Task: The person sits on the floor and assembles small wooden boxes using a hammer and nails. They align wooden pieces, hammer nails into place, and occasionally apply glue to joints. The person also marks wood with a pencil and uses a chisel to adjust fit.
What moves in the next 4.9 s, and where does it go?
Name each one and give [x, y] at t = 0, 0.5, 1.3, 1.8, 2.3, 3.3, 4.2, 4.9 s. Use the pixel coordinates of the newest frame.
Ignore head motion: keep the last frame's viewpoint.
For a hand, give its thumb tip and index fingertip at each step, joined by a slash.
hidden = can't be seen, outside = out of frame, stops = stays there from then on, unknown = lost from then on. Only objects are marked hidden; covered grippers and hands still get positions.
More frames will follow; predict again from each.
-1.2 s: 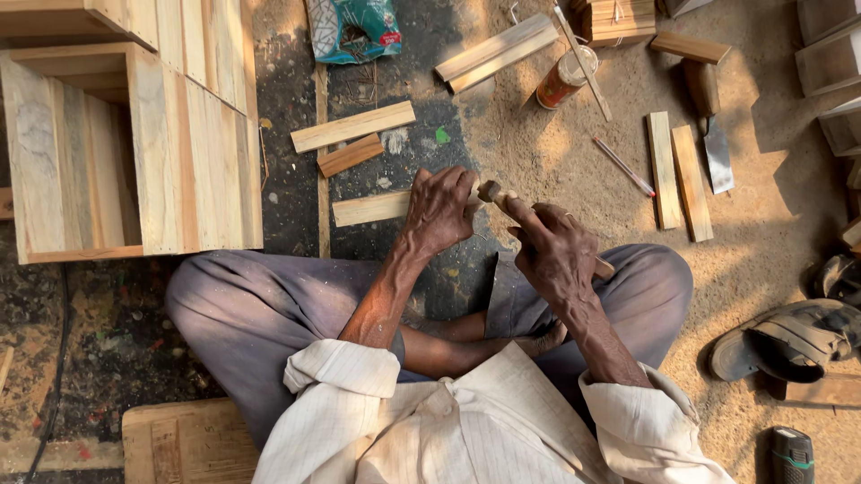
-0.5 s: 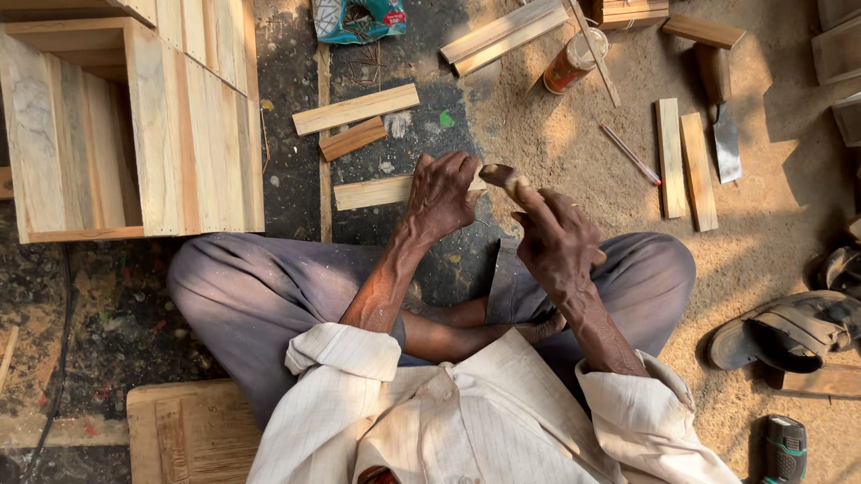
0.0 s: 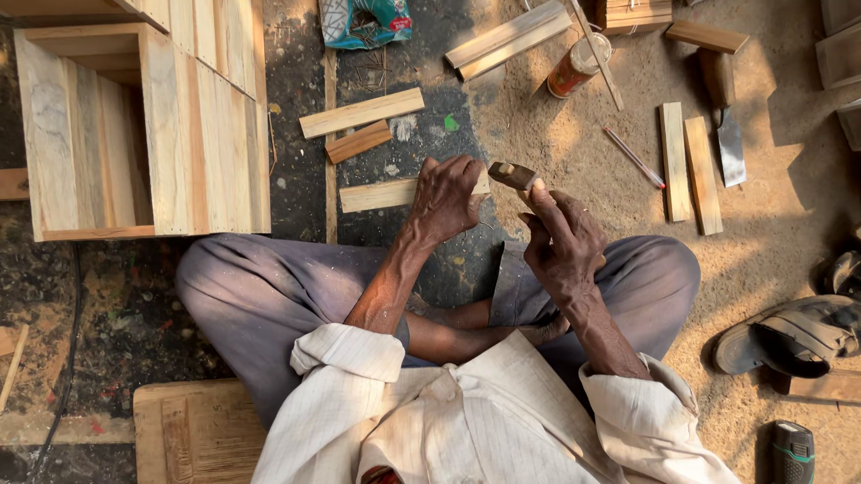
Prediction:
L-shaped pair of joined wooden slats with green stamp: [406, 192] [404, 192] [459, 181] [501, 219] [529, 234] [526, 225] [539, 216] [527, 217]
left hand: [475, 192]/[474, 177] [484, 185]/[473, 172] [459, 197]/[462, 163] [499, 243]/[505, 207] [524, 261]/[528, 229] [520, 246]/[528, 212] [524, 246]/[530, 210] [518, 243]/[528, 202]
right hand: [522, 212]/[527, 183] [525, 216]/[518, 184] [504, 221]/[526, 180] [539, 193]/[531, 173] [552, 214]/[569, 176] [554, 219]/[601, 170] [521, 283]/[538, 226] [536, 251]/[557, 201]

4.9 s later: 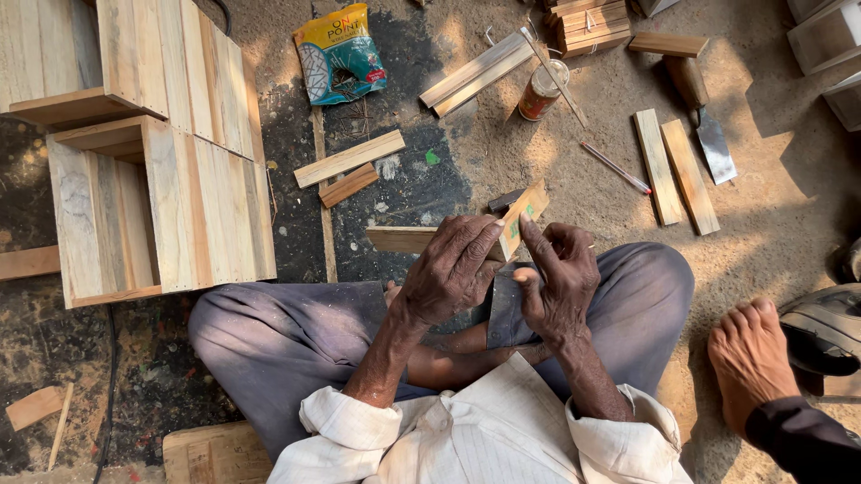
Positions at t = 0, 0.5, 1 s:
L-shaped pair of joined wooden slats with green stamp: [503, 238] [395, 178] [374, 235]
left hand: [500, 264]/[500, 225] [401, 191]/[381, 175] [352, 229]/[331, 215]
right hand: [514, 270]/[532, 219] [427, 298]/[442, 233] [445, 248]/[436, 233]

